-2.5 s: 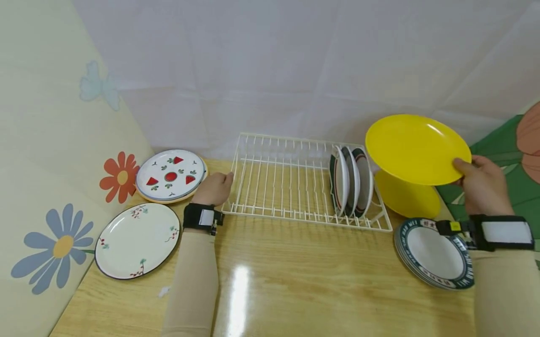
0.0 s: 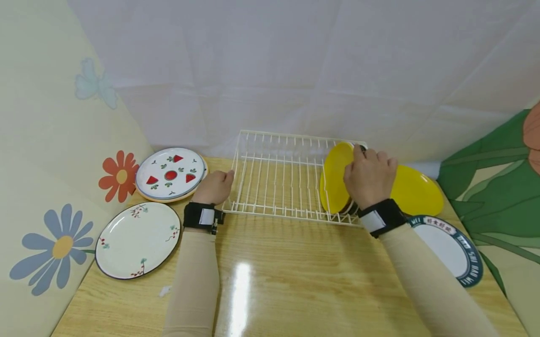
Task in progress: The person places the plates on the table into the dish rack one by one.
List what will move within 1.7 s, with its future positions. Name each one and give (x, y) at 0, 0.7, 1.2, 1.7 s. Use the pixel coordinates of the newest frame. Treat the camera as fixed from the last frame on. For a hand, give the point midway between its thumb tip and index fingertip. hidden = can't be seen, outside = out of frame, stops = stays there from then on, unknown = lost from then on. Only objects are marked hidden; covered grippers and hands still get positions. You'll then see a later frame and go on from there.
right hand: (366, 153) (360, 151) (393, 154) (449, 166)

